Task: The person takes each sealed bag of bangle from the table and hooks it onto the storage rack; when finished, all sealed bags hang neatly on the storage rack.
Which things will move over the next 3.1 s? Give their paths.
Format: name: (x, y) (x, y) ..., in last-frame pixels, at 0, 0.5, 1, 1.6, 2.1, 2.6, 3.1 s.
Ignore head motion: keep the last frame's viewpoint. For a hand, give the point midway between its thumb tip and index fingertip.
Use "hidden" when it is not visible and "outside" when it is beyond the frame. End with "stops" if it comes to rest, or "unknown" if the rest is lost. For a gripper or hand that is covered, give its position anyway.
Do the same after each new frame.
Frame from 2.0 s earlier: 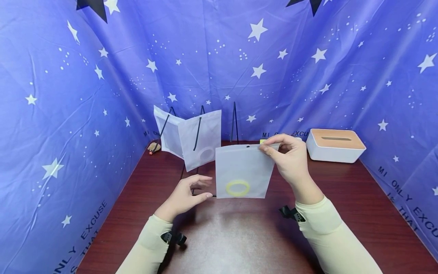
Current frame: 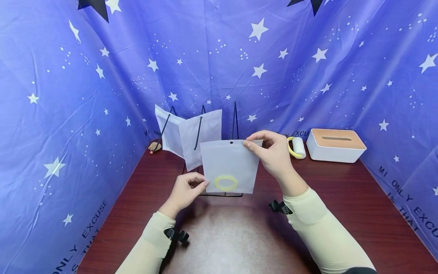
translucent sealed bag with yellow bangle: (230, 167) (230, 165) (230, 160) (230, 155) (231, 148) (232, 141) (232, 136)
left hand: (210, 184) (210, 181) (210, 176) (212, 169) (212, 160) (214, 154) (215, 150)
right hand: (250, 142) (250, 140) (250, 137) (248, 131) (249, 124) (249, 117) (248, 111)

